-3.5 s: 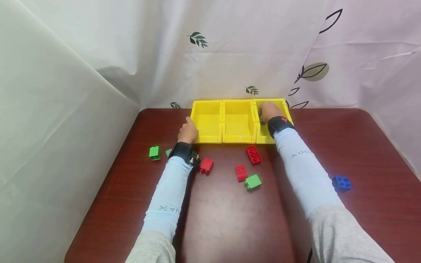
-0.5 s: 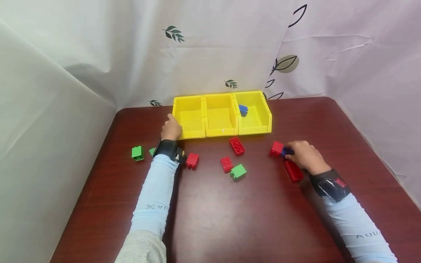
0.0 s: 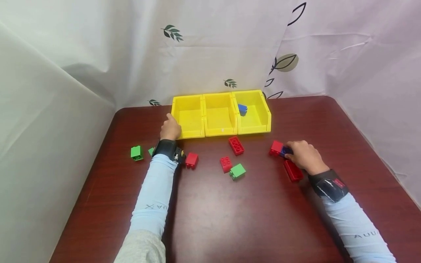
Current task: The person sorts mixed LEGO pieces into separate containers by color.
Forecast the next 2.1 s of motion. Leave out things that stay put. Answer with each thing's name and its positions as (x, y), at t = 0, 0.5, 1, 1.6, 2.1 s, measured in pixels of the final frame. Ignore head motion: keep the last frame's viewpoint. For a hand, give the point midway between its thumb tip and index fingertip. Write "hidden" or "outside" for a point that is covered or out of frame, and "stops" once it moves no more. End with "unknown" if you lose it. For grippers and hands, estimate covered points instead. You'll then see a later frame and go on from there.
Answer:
long dark blue brick: (287, 151) (287, 151) (292, 143) (273, 117) (252, 104)
right hand: (288, 154) (288, 154) (293, 145) (275, 119) (254, 105)

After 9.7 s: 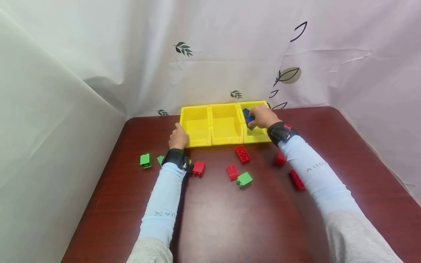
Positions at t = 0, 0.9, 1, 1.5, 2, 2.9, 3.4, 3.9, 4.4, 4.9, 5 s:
right hand: (251, 121) (248, 124) (248, 124) (248, 124) (248, 125) (252, 126) (277, 142) (294, 167) (301, 176) stops

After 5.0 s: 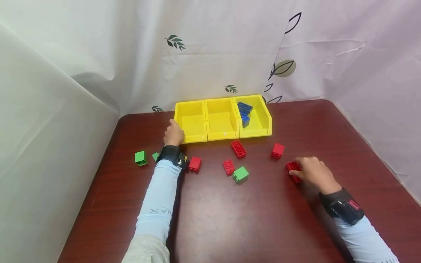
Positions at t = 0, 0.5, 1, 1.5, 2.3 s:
long red brick: (294, 171) (294, 171) (292, 170) (274, 149) (229, 120)
right hand: (295, 170) (296, 171) (294, 169) (275, 150) (229, 118)

